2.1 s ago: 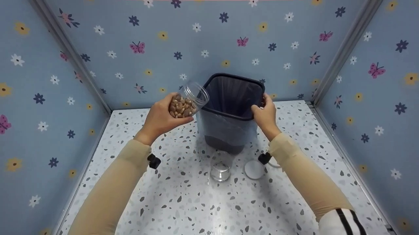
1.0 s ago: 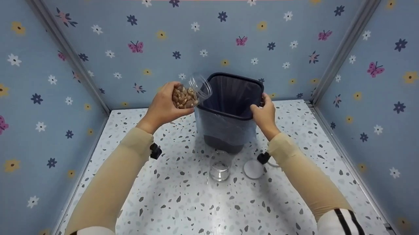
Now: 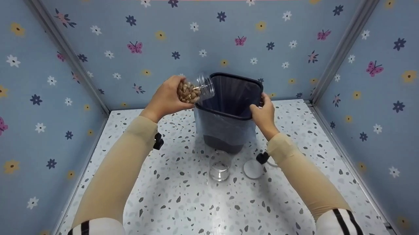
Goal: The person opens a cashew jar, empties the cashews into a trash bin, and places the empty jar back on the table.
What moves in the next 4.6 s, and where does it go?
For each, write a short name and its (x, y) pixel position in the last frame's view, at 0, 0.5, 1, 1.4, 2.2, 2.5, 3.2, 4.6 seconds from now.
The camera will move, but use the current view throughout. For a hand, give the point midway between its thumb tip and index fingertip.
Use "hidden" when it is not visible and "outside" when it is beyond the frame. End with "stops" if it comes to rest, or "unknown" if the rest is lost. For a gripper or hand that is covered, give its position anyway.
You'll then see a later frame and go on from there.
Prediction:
left hand: (186, 90) (188, 88) (188, 87) (186, 87) (187, 85) (187, 85) (188, 84) (189, 82)

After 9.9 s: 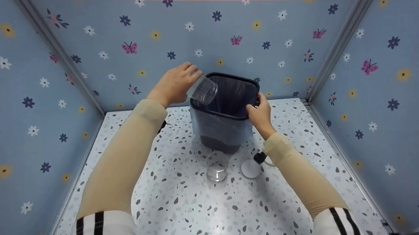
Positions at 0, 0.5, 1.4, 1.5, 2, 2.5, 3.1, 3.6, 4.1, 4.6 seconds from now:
clear plastic jar: (202, 89) (199, 90) (194, 88) (194, 88) (193, 88) (190, 88) (187, 90) (183, 92) (177, 94) (172, 100)
left hand: (189, 78) (186, 83) (184, 84) (184, 85) (182, 87) (181, 87) (179, 89) (175, 92) (169, 95) (165, 100)

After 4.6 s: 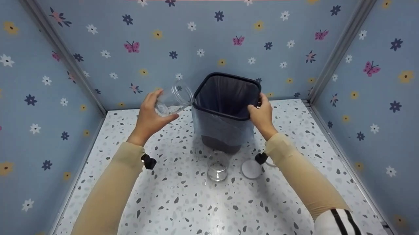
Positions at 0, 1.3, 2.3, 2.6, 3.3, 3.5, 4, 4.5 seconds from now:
clear plastic jar: (174, 100) (172, 115) (174, 124) (174, 128) (176, 134) (176, 137) (176, 142) (178, 145)
left hand: (167, 100) (165, 115) (167, 124) (167, 128) (169, 135) (170, 137) (170, 141) (171, 144)

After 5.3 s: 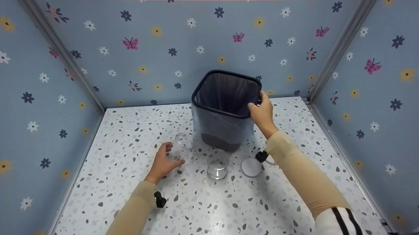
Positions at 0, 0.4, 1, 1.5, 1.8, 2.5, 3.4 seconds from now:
clear plastic jar: (181, 148) (180, 149) (176, 151) (174, 153) (174, 152) (170, 155) (167, 158)
left hand: (174, 148) (173, 150) (169, 152) (169, 154) (169, 154) (167, 156) (164, 157)
right hand: (251, 94) (251, 94) (251, 94) (251, 94) (250, 91) (259, 94) (265, 100)

